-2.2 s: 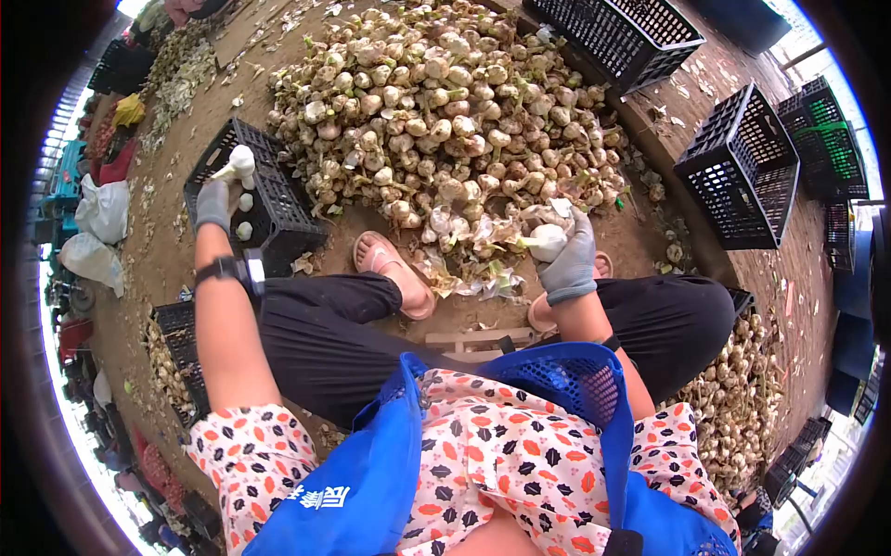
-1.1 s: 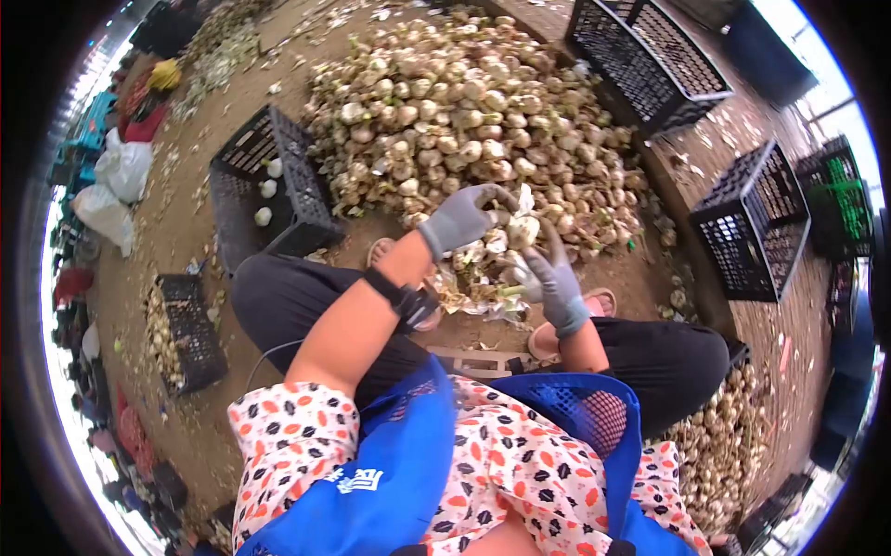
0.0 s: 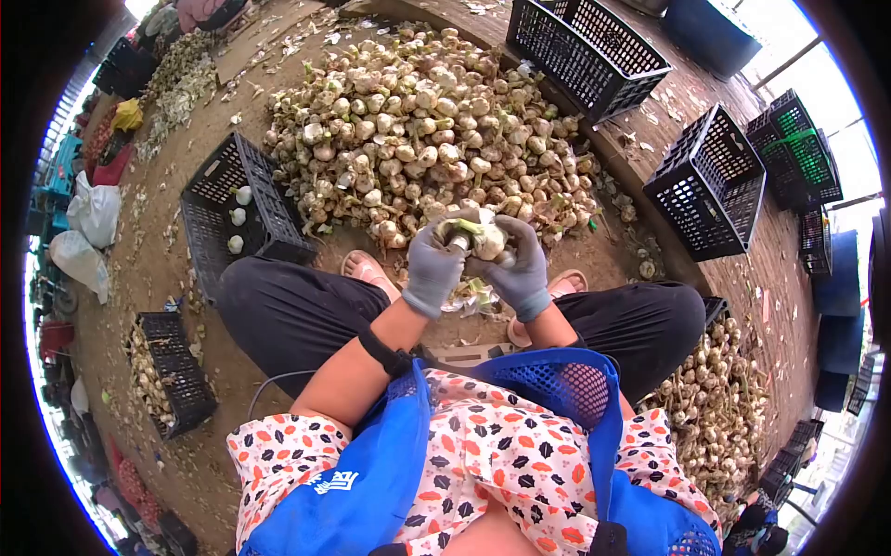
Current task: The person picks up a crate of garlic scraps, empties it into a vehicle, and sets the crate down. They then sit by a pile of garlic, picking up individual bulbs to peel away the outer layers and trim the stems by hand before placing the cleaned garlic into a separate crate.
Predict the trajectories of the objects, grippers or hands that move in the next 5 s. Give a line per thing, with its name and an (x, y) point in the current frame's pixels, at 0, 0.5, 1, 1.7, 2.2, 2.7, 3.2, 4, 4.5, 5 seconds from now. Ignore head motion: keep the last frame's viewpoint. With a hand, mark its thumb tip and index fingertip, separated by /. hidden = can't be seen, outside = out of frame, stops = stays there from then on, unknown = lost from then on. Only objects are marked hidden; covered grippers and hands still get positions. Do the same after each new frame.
white garlic bulb with green stem: (505, 259) (505, 271) (504, 282) (498, 297) (496, 265) (506, 261) (516, 258) (532, 255) (519, 259) hidden
garlic bulb with short green stem: (487, 240) (485, 241) (480, 251) (467, 276) (475, 230) (476, 219) (485, 224) (462, 226) (525, 233) hidden
left hand: (467, 239)/(474, 211) (453, 240)/(470, 229) (434, 231)/(457, 207) (468, 249)/(467, 243) (451, 255)/(456, 226) (457, 226)/(455, 221) (475, 239)/(470, 232) (441, 227)/(455, 214) (478, 247)/(474, 219) (428, 201)/(411, 181)
right hand: (473, 265)/(499, 220) (503, 238)/(482, 235) (498, 243)/(472, 249) (481, 267)/(462, 279) (496, 232)/(487, 238) (503, 234)/(498, 235) (499, 237)/(503, 242) (566, 211)/(530, 210) (526, 219)/(512, 216) (553, 155)/(538, 148)

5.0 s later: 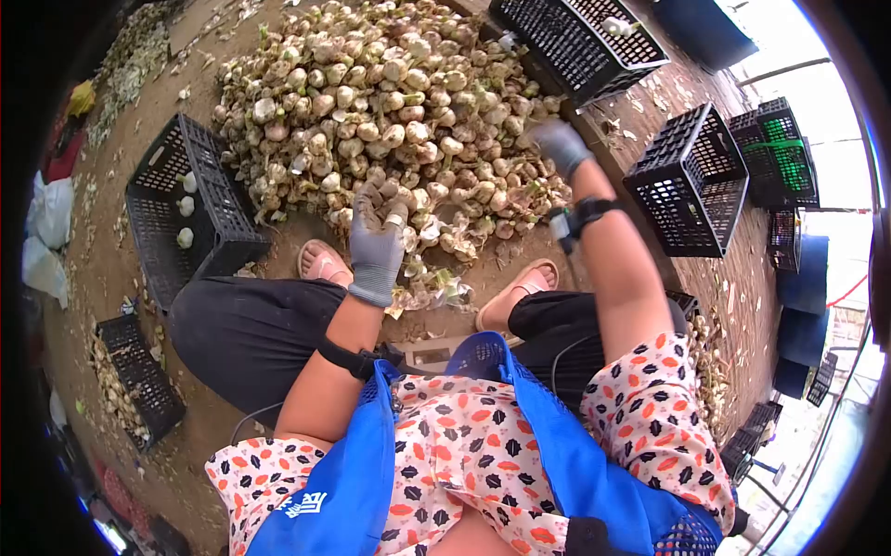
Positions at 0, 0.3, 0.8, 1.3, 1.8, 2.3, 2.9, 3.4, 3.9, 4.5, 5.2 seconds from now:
small brownish garlic bulb: hidden hidden (483, 190) (487, 256) (487, 272) (493, 268) (496, 266) (503, 247) (734, 312) hidden hidden
left hand: (400, 205)/(379, 179) (417, 212)/(406, 186) (451, 247)/(441, 197) (460, 267)/(465, 245) (473, 251)/(482, 228) (477, 264)/(483, 209) (477, 258)/(480, 237) (476, 266)/(474, 244) (411, 201)/(409, 173) (458, 175)/(458, 159) (459, 223)/(470, 195)
right hand: (537, 143)/(520, 134) (456, 261)/(465, 240) (474, 194)/(477, 181) (501, 268)/(487, 235) (478, 283)/(501, 268) (481, 281)/(505, 271) (482, 274)/(512, 266) (502, 268)/(511, 221) (729, 314)/(741, 305) (736, 278)/(746, 262) (568, 228)/(552, 214)

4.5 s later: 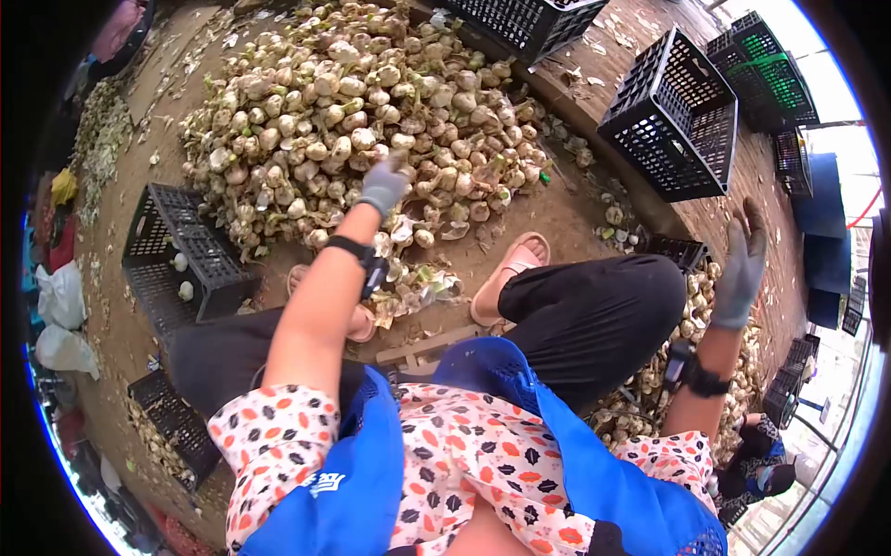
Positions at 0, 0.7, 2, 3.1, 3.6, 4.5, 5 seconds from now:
large garlic bulb with thick stem: hidden (438, 185) (402, 270) (411, 306) (431, 236) (501, 231) (497, 230)
left hand: (408, 171)/(406, 154) (426, 218)/(433, 186) (367, 251)/(385, 218) (365, 273)/(370, 246) (397, 252)/(401, 239) (403, 264)/(395, 239) (432, 251)/(426, 223)
right hand: (736, 222)/(745, 200) (506, 206)/(488, 195) (399, 282)/(401, 283) (425, 275)/(383, 246) (457, 223)/(448, 195) (504, 202)/(503, 194) (498, 203)/(508, 181)

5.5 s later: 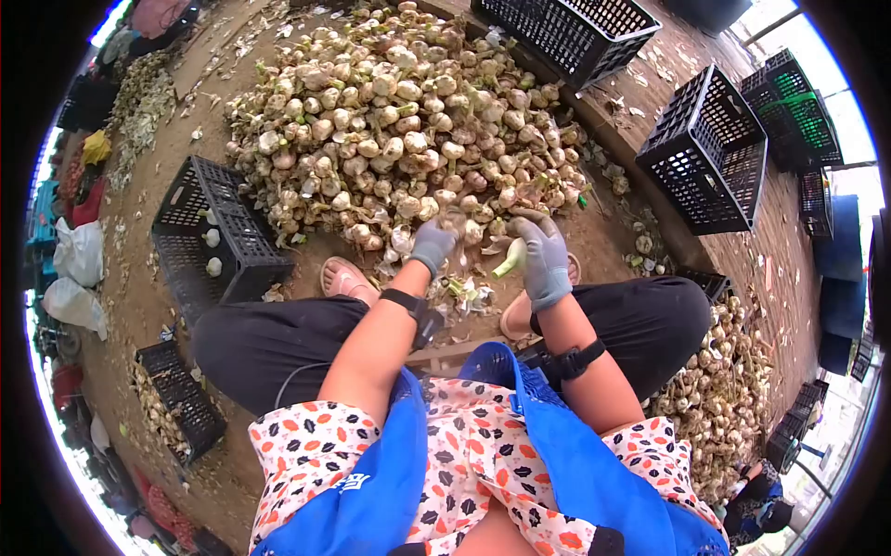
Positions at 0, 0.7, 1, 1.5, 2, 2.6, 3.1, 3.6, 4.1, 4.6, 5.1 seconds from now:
large garlic bulb with thick stem: (521, 253) (485, 276) (495, 271) (493, 273) (492, 275) (481, 289) (481, 323) (483, 285) hidden hidden hidden
garlic bulb with thin green stem: (451, 221) (463, 243) (474, 250) (464, 258) (469, 260) (471, 251) (457, 287) (461, 230) (462, 237) stops
left hand: (457, 227)/(454, 221) (386, 220)/(400, 214) (426, 245)/(426, 224) (438, 242)/(452, 229) (451, 252)/(452, 224) (441, 268)/(452, 257) (379, 225)/(384, 204) (443, 252)/(439, 233) (440, 260)/(444, 244) (447, 266)/(447, 250) (441, 261)/(443, 251)
right hand: (521, 220)/(517, 209) (457, 273)/(468, 224) (472, 268)/(488, 236) (473, 267)/(467, 259) (469, 266)/(477, 249) (481, 242)/(459, 242) (470, 289)/(441, 297) (474, 251)/(462, 229) (479, 252)/(482, 252) (476, 252)/(486, 255) (494, 242)/(500, 249)

